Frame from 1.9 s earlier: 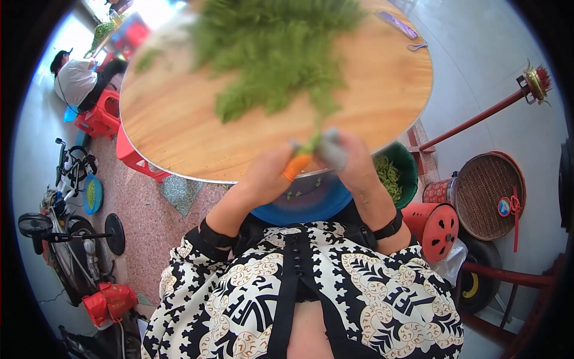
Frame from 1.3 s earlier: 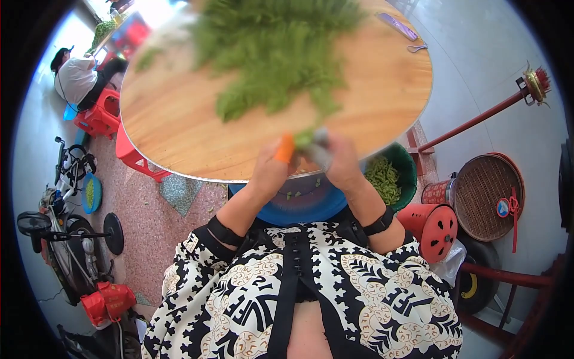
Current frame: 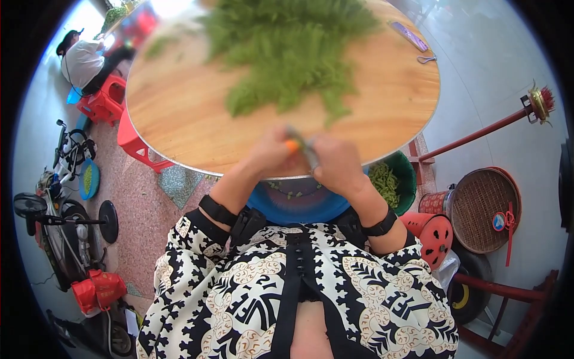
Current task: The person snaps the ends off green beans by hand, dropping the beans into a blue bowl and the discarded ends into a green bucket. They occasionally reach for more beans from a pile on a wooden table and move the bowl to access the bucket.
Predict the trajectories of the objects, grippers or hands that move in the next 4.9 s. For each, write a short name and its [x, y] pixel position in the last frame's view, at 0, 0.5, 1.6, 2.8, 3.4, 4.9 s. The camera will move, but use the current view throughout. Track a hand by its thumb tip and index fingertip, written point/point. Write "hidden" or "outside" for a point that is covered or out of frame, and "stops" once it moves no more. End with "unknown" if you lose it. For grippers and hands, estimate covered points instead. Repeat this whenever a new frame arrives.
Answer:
green bean pod: [302, 144] [302, 140] [372, 153] hidden hidden hidden
green bean pod: hidden hidden hidden [323, 123] [318, 141] [272, 135]
left hand: [297, 145]/[303, 143] [291, 142]/[298, 139] [304, 181]/[319, 172] [308, 109]/[306, 103] [308, 152]/[301, 143] [272, 142]/[270, 143]
right hand: [320, 156]/[320, 151] [318, 149]/[317, 146] [374, 160]/[372, 155] [341, 146]/[338, 131] [325, 149]/[319, 146] [272, 152]/[272, 150]

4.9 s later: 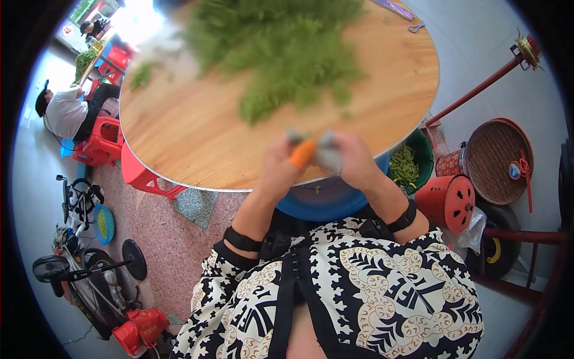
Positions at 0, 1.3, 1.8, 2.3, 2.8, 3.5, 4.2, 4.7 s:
green bean pod: [309, 137] [349, 138] hidden hidden hidden hidden hidden hidden
green bean pod: hidden hidden hidden hidden [369, 120] [362, 132] [361, 140] [364, 133]
left hand: [312, 144]/[307, 146] [351, 139]/[353, 133] [378, 200]/[381, 193] [330, 96]/[317, 88] [358, 121]/[357, 112] [355, 144]/[350, 133] [356, 145]/[351, 142] [363, 141]/[358, 143]
right hand: [316, 155]/[314, 153] [360, 144]/[360, 139] [439, 152]/[437, 147] [367, 122]/[367, 119] [379, 124]/[373, 127] [370, 140]/[365, 138] stops

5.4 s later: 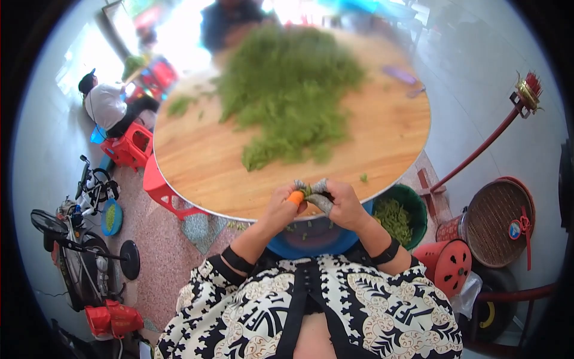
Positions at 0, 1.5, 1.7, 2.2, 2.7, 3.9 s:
green bean pod: hidden [297, 169] [304, 177] [303, 181] [309, 181] [303, 183]
left hand: [303, 192]/[307, 198] [291, 173]/[292, 172] [296, 179]/[296, 179] [296, 183]/[295, 182] [305, 190]/[297, 186] [301, 183]/[303, 188]
right hand: [314, 198]/[312, 194] [317, 177]/[311, 173] [314, 179]/[309, 179] [309, 185]/[305, 184] [313, 184]/[310, 186] [308, 188]/[308, 190]

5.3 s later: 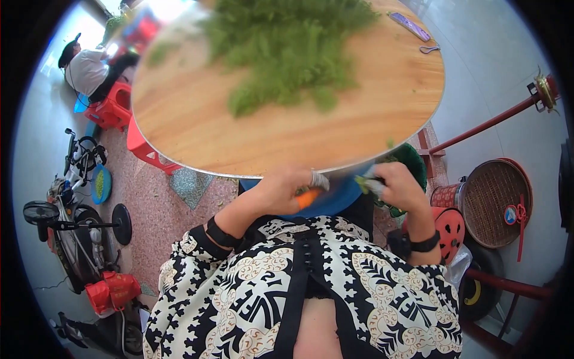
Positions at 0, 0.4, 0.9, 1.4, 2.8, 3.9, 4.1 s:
green bean pod: hidden hidden hidden [309, 128] [311, 134] [312, 141] [305, 145]
left hand: [312, 191]/[325, 186] [292, 110]/[291, 105] [276, 96]/[267, 91] [300, 133]/[299, 129] [301, 146]/[298, 138] [309, 149]/[307, 152] [298, 140]/[299, 153]
right hand: [373, 184]/[372, 181] [389, 165]/[389, 158] [340, 149]/[337, 141] [321, 139]/[314, 136] [316, 142]/[312, 140] [315, 152]/[313, 148] [313, 153]/[310, 150]

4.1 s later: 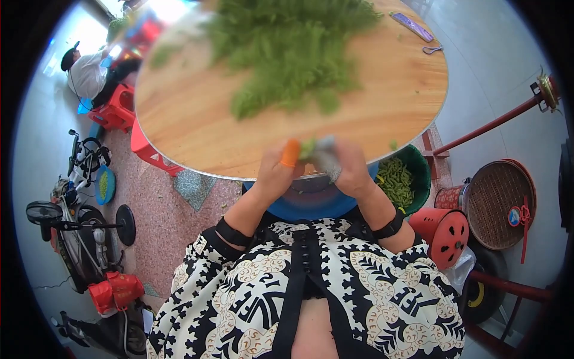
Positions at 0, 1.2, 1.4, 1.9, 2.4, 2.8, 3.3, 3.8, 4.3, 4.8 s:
green bean pod: [307, 148] [297, 147] [300, 144] [295, 146] [368, 152] hidden hidden hidden hidden hidden
green bean pod: hidden hidden hidden hidden hidden hidden hidden [306, 116] [306, 139] [309, 146]
left hand: [300, 144]/[301, 157] [296, 139]/[296, 141] [297, 143]/[299, 141] [297, 145]/[297, 136] [315, 186]/[325, 172] [285, 115]/[284, 107] [283, 113]/[278, 104] [296, 117]/[295, 112] [304, 144]/[304, 144] [305, 157]/[302, 151]
right hand: [315, 156]/[312, 153] [307, 153]/[305, 151] [310, 160]/[310, 155] [315, 159]/[312, 153] [375, 161]/[373, 151] [342, 167]/[342, 160] [388, 139]/[389, 132] [315, 132]/[312, 117] [317, 145]/[312, 137] [328, 153]/[322, 147]

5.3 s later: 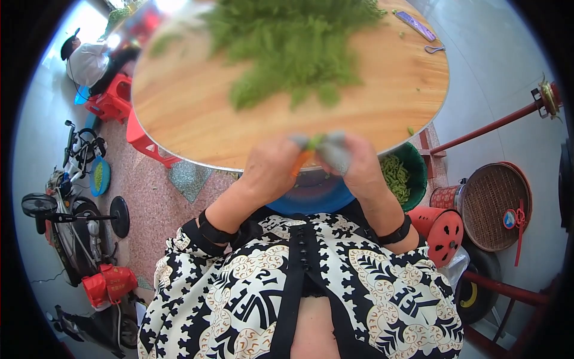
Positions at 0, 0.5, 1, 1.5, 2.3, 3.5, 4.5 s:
green bean pod: [315, 142] [316, 146] [322, 142] [314, 136] [310, 149] [317, 160] hidden
left hand: [305, 154]/[300, 146] [308, 159]/[312, 159] [316, 147]/[315, 158] [311, 133]/[309, 143] [306, 151]/[313, 154] [312, 159]/[318, 158] [316, 169]/[320, 166]
right hand: [324, 149]/[319, 145] [323, 152]/[320, 148] [328, 149]/[323, 145] [319, 144]/[316, 143] [323, 159]/[320, 154] [327, 171]/[326, 163] [416, 132]/[419, 121]

